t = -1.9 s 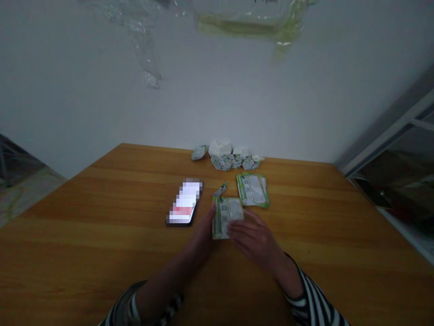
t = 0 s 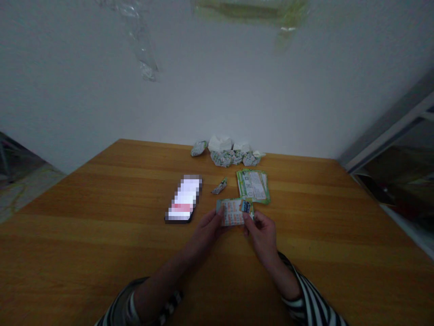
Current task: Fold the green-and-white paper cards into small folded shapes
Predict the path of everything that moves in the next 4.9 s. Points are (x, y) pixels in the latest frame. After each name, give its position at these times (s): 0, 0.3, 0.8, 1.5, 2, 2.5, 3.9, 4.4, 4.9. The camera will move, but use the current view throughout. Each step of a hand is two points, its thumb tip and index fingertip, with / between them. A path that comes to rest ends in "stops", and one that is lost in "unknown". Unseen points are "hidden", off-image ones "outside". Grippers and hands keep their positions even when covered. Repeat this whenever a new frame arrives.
green-and-white printed paper card: (235, 212) (235, 212) (243, 257) (235, 228) (238, 220) (234, 212) (235, 211) (235, 215) (240, 230)
left hand: (225, 208)/(234, 207) (225, 208)/(234, 207) (239, 241)/(241, 248) (232, 215)/(235, 219) (231, 216)/(233, 222) (227, 212)/(220, 195) (228, 210)/(225, 204) (228, 213)/(227, 217) (235, 218)/(237, 229)
right hand: (244, 214)/(248, 228) (244, 215)/(249, 229) (242, 233)/(245, 242) (246, 216)/(246, 229) (253, 211)/(247, 220) (247, 218)/(241, 206) (242, 215)/(247, 226) (240, 217)/(246, 202) (243, 217)/(243, 229)

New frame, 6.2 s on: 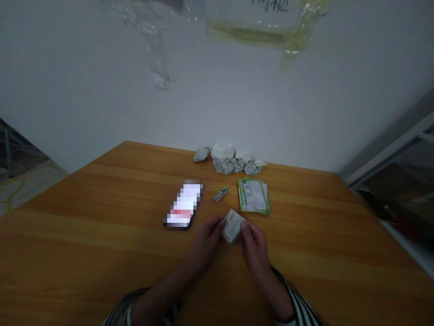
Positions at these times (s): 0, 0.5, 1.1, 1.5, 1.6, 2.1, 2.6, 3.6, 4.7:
green-and-white printed paper card: (233, 225) (228, 239) (233, 240) (232, 236) (233, 234) (232, 238) (231, 239) (232, 240) (232, 235)
left hand: (228, 221)/(232, 227) (227, 221)/(228, 218) (232, 227)/(231, 228) (233, 227)/(228, 231) (233, 227)/(228, 229) (231, 229)/(227, 232) (231, 228)/(228, 228) (231, 232)/(236, 232) (229, 227)/(230, 231)
right hand: (245, 223)/(239, 234) (236, 243)/(230, 233) (237, 232)/(238, 237) (238, 230)/(235, 225) (239, 229)/(235, 228) (238, 231)/(237, 233) (238, 229)/(238, 235) (235, 231)/(235, 236) (228, 238)/(231, 243)

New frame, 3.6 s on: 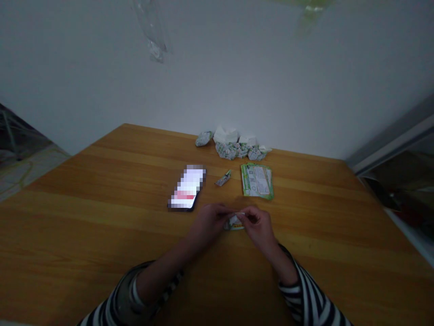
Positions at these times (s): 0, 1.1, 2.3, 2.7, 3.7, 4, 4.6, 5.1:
green-and-white printed paper card: (235, 222) (235, 217) (237, 205) (240, 202) (240, 206) (242, 208) (236, 218) (235, 218)
left hand: (234, 214)/(239, 215) (232, 210)/(232, 214) (230, 206)/(229, 206) (232, 206)/(231, 205) (232, 205)/(231, 204) (235, 207)/(236, 203) (236, 213)/(233, 217) (235, 213)/(236, 210)
right hand: (237, 214)/(237, 219) (231, 220)/(233, 224) (239, 214)/(240, 206) (240, 211)/(242, 210) (240, 209)/(247, 200) (238, 211)/(241, 198) (239, 214)/(240, 219) (242, 214)/(239, 211)

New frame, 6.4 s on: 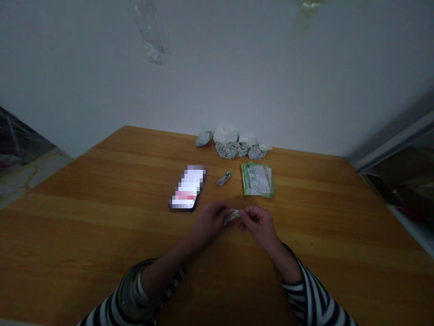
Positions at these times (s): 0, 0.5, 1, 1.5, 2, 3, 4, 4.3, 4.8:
green-and-white printed paper card: (233, 216) (234, 209) (233, 207) (236, 205) (235, 203) (229, 208) (234, 212) (234, 213) (237, 208)
left hand: (233, 210)/(232, 220) (231, 204)/(235, 202) (231, 207)/(232, 206) (232, 208)/(233, 206) (235, 207)/(228, 202) (232, 203)/(237, 195) (235, 205)/(239, 196) (230, 204)/(232, 194) (237, 222)/(238, 198)
right hand: (239, 211)/(239, 221) (237, 214)/(237, 199) (240, 210)/(239, 207) (239, 213)/(240, 209) (240, 208)/(247, 204) (232, 216)/(233, 203) (236, 214)/(237, 202) stops

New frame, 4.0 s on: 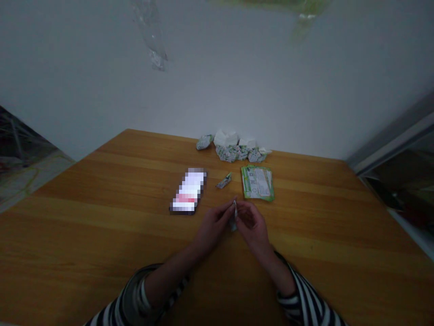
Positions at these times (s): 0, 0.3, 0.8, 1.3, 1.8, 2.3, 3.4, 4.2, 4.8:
left hand: (235, 208)/(240, 199) (230, 208)/(232, 197) (238, 225)/(238, 201) (235, 211)/(241, 201) (228, 204)/(232, 204) (232, 207)/(236, 203) (233, 210)/(233, 204) (232, 215)/(233, 203) (236, 217)/(241, 209)
right hand: (237, 217)/(237, 205) (244, 212)/(239, 207) (241, 219)/(238, 204) (243, 211)/(239, 206) (241, 214)/(237, 205) (243, 211)/(240, 209) (242, 215)/(239, 208) (242, 214)/(240, 206) (246, 214)/(240, 211)

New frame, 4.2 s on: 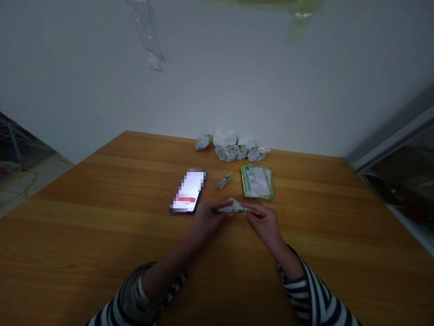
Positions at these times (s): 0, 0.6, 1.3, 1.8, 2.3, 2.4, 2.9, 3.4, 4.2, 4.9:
green-and-white printed paper card: (235, 207) (238, 211) (237, 213) (238, 209) (237, 216) (236, 216) (238, 214) (238, 220) (228, 214) (235, 210)
left hand: (233, 214)/(233, 202) (236, 216)/(241, 208) (230, 218)/(240, 209) (232, 218)/(240, 204) (233, 214)/(238, 216) (234, 215)/(239, 217) (234, 214)/(238, 215) (237, 220)/(246, 220) (231, 222)/(234, 215) (231, 208)/(237, 200)
right hand: (242, 213)/(240, 206) (246, 213)/(241, 210) (245, 212)/(244, 211) (246, 209)/(246, 208) (239, 215)/(240, 212) (238, 215)/(239, 213) (241, 213)/(241, 214) (245, 213)/(241, 209) (231, 224)/(233, 202) (242, 214)/(236, 209)

